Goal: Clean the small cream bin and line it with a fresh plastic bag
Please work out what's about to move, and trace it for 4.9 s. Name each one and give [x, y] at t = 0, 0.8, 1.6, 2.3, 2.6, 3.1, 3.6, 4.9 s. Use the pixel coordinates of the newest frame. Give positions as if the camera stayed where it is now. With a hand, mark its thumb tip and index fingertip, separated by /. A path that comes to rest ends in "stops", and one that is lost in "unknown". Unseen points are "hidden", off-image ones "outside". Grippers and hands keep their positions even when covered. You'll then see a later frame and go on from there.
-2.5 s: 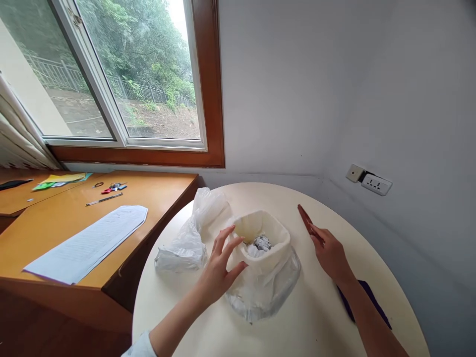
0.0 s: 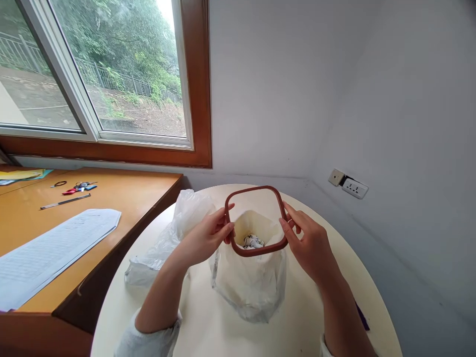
brown bin rim ring: [257, 220] [254, 231] [257, 235] [259, 235] [259, 235] [257, 235] [259, 235] [252, 233]
white plastic bag with paper scraps: [251, 276] [251, 276] [251, 276] [251, 276] [251, 276] [251, 276] [251, 276] [246, 287]
left hand: [236, 222]/[239, 206] [240, 217]/[240, 206] [238, 222]/[247, 214] [240, 221]/[252, 214] [241, 222]/[253, 217] [237, 223]/[252, 214] [232, 230]/[250, 214] [221, 246]/[224, 232]
right hand: [284, 221]/[282, 200] [276, 234]/[276, 241] [276, 240]/[278, 251] [277, 238]/[280, 250] [278, 238]/[281, 251] [274, 239]/[278, 252] [277, 232]/[278, 221] [279, 232]/[276, 220]

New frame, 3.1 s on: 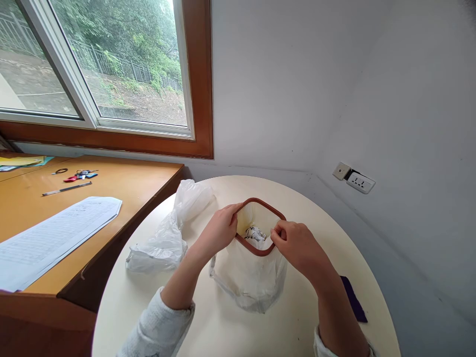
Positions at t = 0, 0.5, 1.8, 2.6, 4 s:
brown bin rim ring: [258, 227] [259, 227] [253, 225] [253, 226] [224, 195]
small cream bin: [254, 253] [254, 253] [249, 259] [248, 260] [223, 217]
white plastic bag with paper scraps: [250, 270] [250, 270] [245, 281] [242, 282] [221, 230]
left hand: [237, 214]/[253, 206] [232, 221]/[250, 206] [220, 237]/[224, 223] [219, 275]/[222, 257] [212, 242]/[206, 223]
right hand: [276, 231]/[278, 245] [278, 225]/[279, 213] [281, 224]/[278, 212] [273, 270]/[278, 250] [231, 232]/[240, 220]

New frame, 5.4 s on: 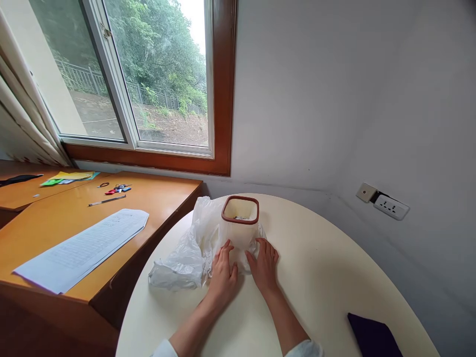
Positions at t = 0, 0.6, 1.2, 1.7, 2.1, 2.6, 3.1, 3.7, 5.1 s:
brown bin rim ring: [240, 209] [240, 209] [240, 209] [240, 209] [240, 209] [240, 209] [240, 209] [240, 209] [262, 214]
small cream bin: [240, 229] [240, 229] [240, 229] [240, 229] [240, 229] [240, 229] [240, 229] [240, 229] [262, 235]
white plastic bag with paper scraps: [240, 242] [240, 242] [240, 242] [240, 242] [240, 242] [240, 242] [240, 242] [240, 242] [260, 250]
purple cloth: [374, 336] [374, 336] [283, 319] [229, 285] stops
left hand: [232, 264]/[235, 246] [234, 269]/[240, 261] [222, 310]/[228, 310] [210, 319]/[218, 317] outside/[241, 327] outside/[255, 345] outside/[256, 342] outside/[256, 345] [264, 235]/[261, 234]
right hand: [250, 250]/[255, 241] [314, 301]/[311, 286] [287, 343]/[275, 313] [224, 303]/[225, 276] outside/[267, 316] outside/[279, 342] outside/[277, 340] outside/[278, 341] outside/[288, 340]

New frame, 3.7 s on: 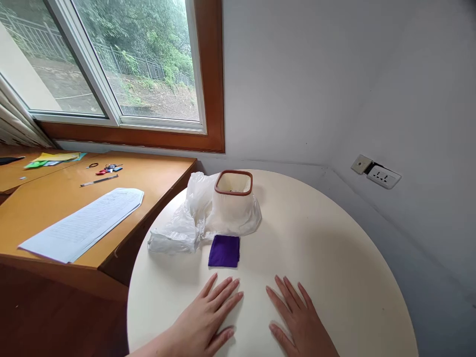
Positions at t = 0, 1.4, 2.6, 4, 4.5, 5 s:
brown bin rim ring: [234, 182] [254, 187] [277, 225] [262, 229] [261, 232] [328, 199]
small cream bin: [234, 199] [253, 206] [270, 256] hidden hidden [264, 260]
white plastic bag with paper scraps: [235, 212] [251, 220] [262, 270] hidden hidden [258, 273]
left hand: [229, 330]/[246, 294] [254, 205]/[252, 205] [263, 257]/[237, 214] unknown
right hand: [274, 324]/[266, 290] [284, 314]/[275, 289] [311, 277]/[301, 257] [265, 251]/[263, 249] [264, 254]/[261, 255] [314, 222]/[313, 215]

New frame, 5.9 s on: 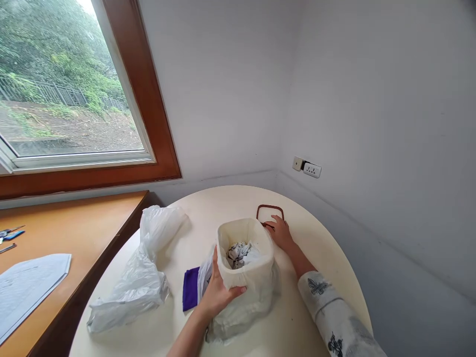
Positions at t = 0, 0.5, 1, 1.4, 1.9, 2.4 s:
white plastic bag with paper scraps: [244, 289] [244, 291] [243, 289] [245, 283] [248, 262] [246, 291]
left hand: [243, 285]/[217, 245] [234, 281]/[215, 248] [207, 272]/[201, 267] [202, 256]/[200, 266] [176, 229]/[181, 233] [123, 305]/[145, 305]
right hand: [269, 225]/[265, 223] [273, 227]/[270, 219] [268, 253]/[266, 250] [270, 238]/[270, 242] [302, 216]/[298, 214] [338, 284]/[309, 245]

